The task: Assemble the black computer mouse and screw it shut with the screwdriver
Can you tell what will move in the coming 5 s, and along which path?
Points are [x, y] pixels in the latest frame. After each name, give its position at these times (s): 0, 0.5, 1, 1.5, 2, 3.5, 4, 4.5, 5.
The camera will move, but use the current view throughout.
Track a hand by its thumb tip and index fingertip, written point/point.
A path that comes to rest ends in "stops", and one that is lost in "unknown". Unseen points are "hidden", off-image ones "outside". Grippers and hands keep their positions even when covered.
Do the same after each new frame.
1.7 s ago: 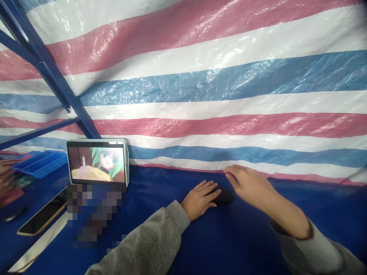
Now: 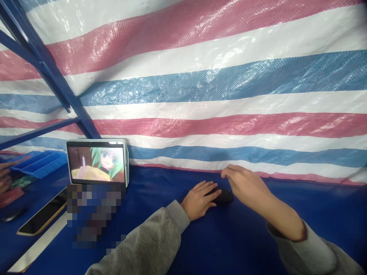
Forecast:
right hand: [234, 178]/[223, 179] [232, 175]/[222, 174] [235, 176]/[225, 170] [234, 177]/[222, 172] [236, 175]/[223, 172] [236, 176]/[225, 166] [236, 171]/[226, 165] stops

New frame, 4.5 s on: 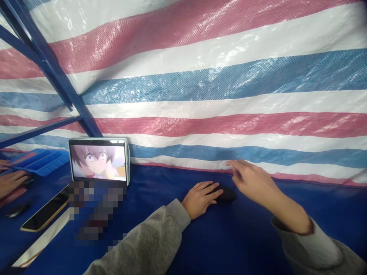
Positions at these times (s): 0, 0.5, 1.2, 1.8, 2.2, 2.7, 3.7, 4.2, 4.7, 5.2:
black computer mouse (base): [226, 194] [226, 195] [227, 195] [226, 195] [226, 195] [225, 195] [217, 193] [217, 198] [218, 199] [219, 201]
black mouse top shell: hidden hidden hidden hidden hidden hidden hidden [217, 194] [218, 196] [218, 187]
screwdriver with clear and red handle: hidden hidden hidden hidden hidden [237, 182] [219, 216] stops
left hand: [217, 202]/[223, 192] [217, 202]/[223, 192] [217, 202]/[223, 192] [217, 202]/[223, 192] [217, 202]/[223, 192] [216, 202]/[224, 192] [210, 187]/[213, 183] [219, 206]/[215, 184] [216, 209]/[215, 185] [208, 187]/[211, 181]
right hand: [237, 172]/[227, 165] [237, 169]/[228, 164] [238, 171]/[233, 177] [236, 172]/[229, 172] [234, 172]/[227, 170] [236, 172]/[227, 168] [223, 199]/[216, 191] [219, 201]/[215, 186] [219, 201]/[217, 187] [225, 189]/[223, 178]

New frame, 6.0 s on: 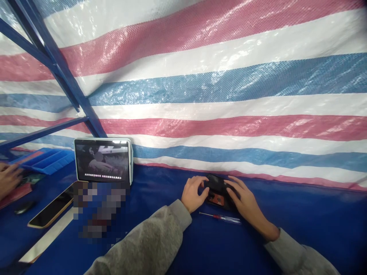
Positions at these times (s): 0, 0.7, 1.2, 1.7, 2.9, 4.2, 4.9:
small green and brown circuit board: [216, 199] [219, 196] [223, 188] [224, 185] [224, 187] [223, 186] [226, 193]
left hand: [207, 189]/[209, 182] [216, 196]/[220, 189] [218, 190]/[222, 183] [218, 188]/[219, 178] [221, 193]/[220, 180] [219, 191]/[218, 178] [222, 197]/[224, 187]
right hand: [229, 189]/[225, 182] [230, 190]/[226, 181] [225, 193]/[225, 182] [228, 192]/[227, 180] [233, 191]/[230, 197] [229, 193]/[228, 181] [232, 193]/[236, 206]

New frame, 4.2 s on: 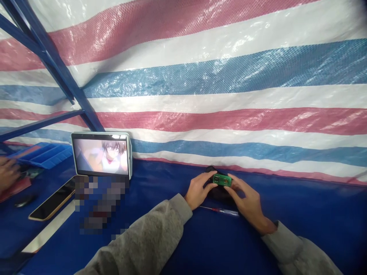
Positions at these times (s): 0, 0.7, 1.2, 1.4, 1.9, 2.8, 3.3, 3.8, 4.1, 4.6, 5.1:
black mouse top shell: [213, 170] [213, 170] [213, 170] [213, 170] [219, 177] [222, 177] [221, 183] [221, 190] stops
small green and brown circuit board: [222, 180] [225, 187] [221, 190] [220, 192] [218, 193] [218, 194] [218, 194] hidden hidden hidden hidden
left hand: [218, 185]/[217, 172] [221, 191]/[224, 182] [218, 192]/[219, 186] [218, 193]/[217, 187] [216, 191]/[216, 186] [215, 188]/[212, 168] [217, 193]/[216, 173] [218, 205]/[217, 173] [216, 203]/[216, 173] [216, 203]/[216, 174] [216, 203]/[217, 176]
right hand: [228, 187]/[228, 176] [231, 187]/[235, 200] [239, 184]/[232, 188] [238, 184]/[232, 190] [236, 184]/[231, 189] [233, 179]/[232, 177] [230, 185]/[228, 173] [224, 196]/[219, 182] [222, 197]/[217, 184] stops

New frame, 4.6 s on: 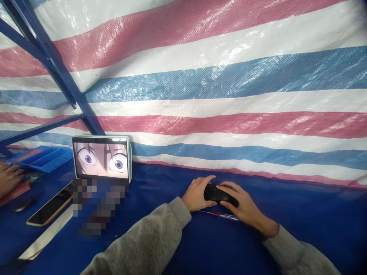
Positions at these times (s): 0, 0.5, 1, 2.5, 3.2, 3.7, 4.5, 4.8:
black computer mouse (base): [221, 199] [220, 198] [220, 198] [217, 189] stops
screwdriver with clear and red handle: [219, 215] [219, 215] [219, 215] [219, 215] [224, 182] [224, 179] [223, 177] [221, 177]
left hand: [216, 207]/[216, 177] [216, 207]/[217, 179] [217, 206]/[217, 181] [216, 193]/[217, 180] [210, 182]/[215, 184] [213, 185]/[213, 184] [208, 181]/[210, 179] [208, 180]/[209, 179]
right hand: [222, 201]/[217, 188] [222, 200]/[217, 187] [221, 200]/[217, 187] [226, 210]/[230, 209] [231, 179]/[230, 184] [232, 177]/[231, 178] stops

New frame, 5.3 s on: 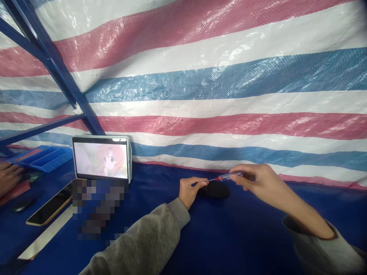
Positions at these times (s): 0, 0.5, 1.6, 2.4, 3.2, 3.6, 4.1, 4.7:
black computer mouse (base): [216, 191] [216, 191] [216, 191] [220, 194] [222, 194] stops
screwdriver with clear and red handle: [221, 178] [220, 176] [217, 176] [233, 176] [234, 181] stops
left hand: [207, 181]/[208, 181] [205, 179]/[206, 180] [204, 178]/[206, 182] [221, 203]/[222, 186] [220, 202]/[222, 186] [218, 200]/[223, 186] [221, 202]/[223, 187] [221, 202]/[223, 188]
right hand: [231, 175]/[229, 178] [230, 175]/[227, 175] [227, 174]/[224, 173] [232, 167]/[235, 173] [231, 170]/[232, 174] [235, 171]/[231, 172] stops

